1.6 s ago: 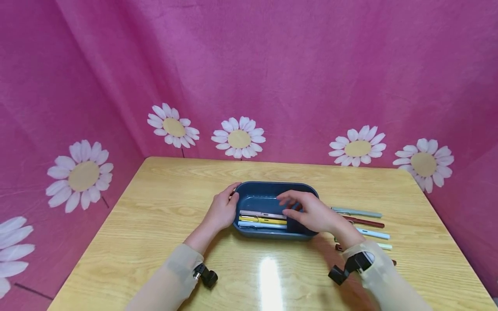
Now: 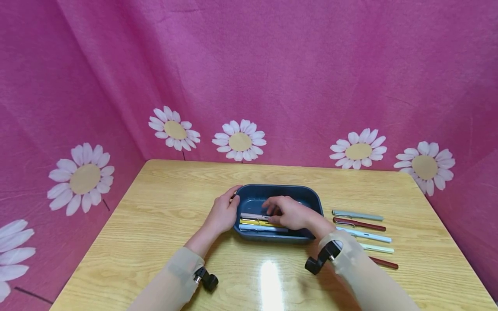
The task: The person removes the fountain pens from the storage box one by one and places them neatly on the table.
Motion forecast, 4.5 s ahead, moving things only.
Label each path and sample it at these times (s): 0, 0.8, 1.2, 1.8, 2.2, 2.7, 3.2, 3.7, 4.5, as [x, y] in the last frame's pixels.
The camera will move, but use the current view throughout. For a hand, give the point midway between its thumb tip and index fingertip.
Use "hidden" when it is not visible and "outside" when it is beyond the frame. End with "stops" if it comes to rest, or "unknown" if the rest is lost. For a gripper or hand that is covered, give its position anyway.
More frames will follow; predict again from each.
pale pink fountain pen: [262, 218] [262, 217] [265, 212] [270, 207] [277, 207] [291, 207] [313, 213] [336, 220] [362, 241]
right hand: [268, 211] [265, 212] [269, 209] [273, 205] [280, 205] [294, 206] [314, 212] [335, 219] [359, 238]

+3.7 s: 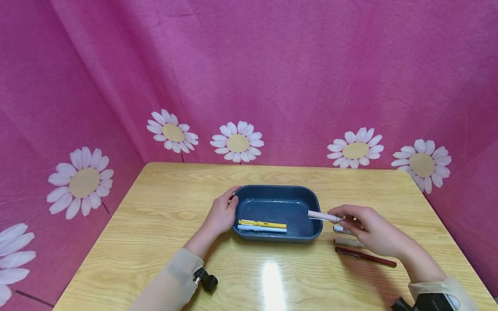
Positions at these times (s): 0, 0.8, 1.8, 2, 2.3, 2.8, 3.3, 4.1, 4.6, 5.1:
pale pink fountain pen: [333, 219] [359, 239] [365, 265] [366, 267] [366, 267] [367, 265] [367, 265] [365, 264] [362, 265] [353, 263]
right hand: [331, 218] [356, 237] [362, 259] [361, 261] [361, 261] [363, 260] [364, 260] [361, 260] [361, 258] [349, 241]

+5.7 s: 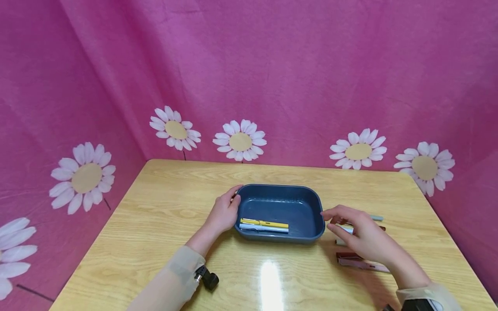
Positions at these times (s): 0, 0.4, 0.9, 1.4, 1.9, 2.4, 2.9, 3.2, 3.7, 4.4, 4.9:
yellow fountain pen: [265, 223] [265, 223] [265, 223] [265, 223] [265, 223] [265, 223] [265, 223] [264, 223] [264, 219] [271, 209] [281, 209]
right hand: [324, 219] [310, 210] [296, 206] [286, 206] [276, 210] [272, 214] [270, 216] [269, 216] [268, 214] [273, 208] [283, 208]

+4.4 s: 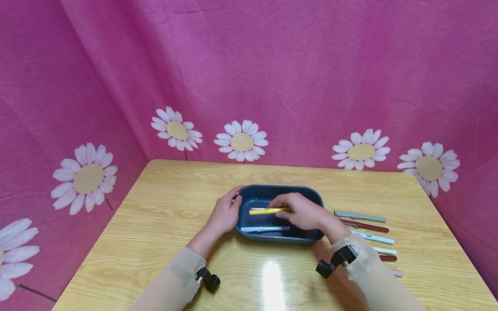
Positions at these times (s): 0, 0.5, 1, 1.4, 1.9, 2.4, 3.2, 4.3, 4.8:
yellow fountain pen: [273, 210] [283, 210] [298, 214] [312, 219] [327, 229] [345, 239] [367, 260] [372, 281] [370, 281]
right hand: [275, 209] [285, 209] [299, 213] [311, 218] [325, 228] [341, 238] [362, 256] [367, 278] [369, 277]

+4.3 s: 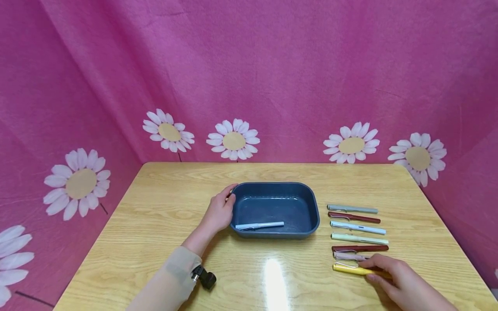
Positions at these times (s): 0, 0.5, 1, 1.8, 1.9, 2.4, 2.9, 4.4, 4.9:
right hand: [359, 268] [361, 267] [359, 268] [359, 258] [358, 256] [343, 239] [322, 220] [280, 204] [272, 208]

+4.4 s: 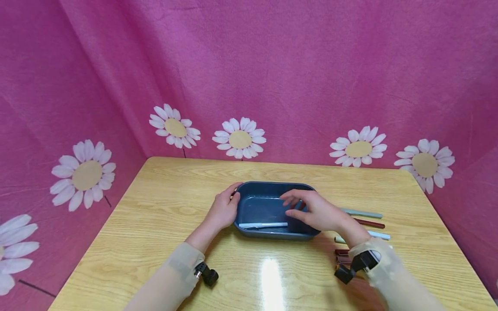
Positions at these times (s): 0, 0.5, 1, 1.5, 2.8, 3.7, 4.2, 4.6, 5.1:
light blue fountain pen: [263, 225] [263, 225] [263, 225] [263, 225] [279, 206] [311, 210] [329, 220] [347, 234] [356, 245]
right hand: [285, 205] [276, 208] [268, 217] [267, 218] [282, 204] [314, 210] [330, 220] [345, 233] [355, 243]

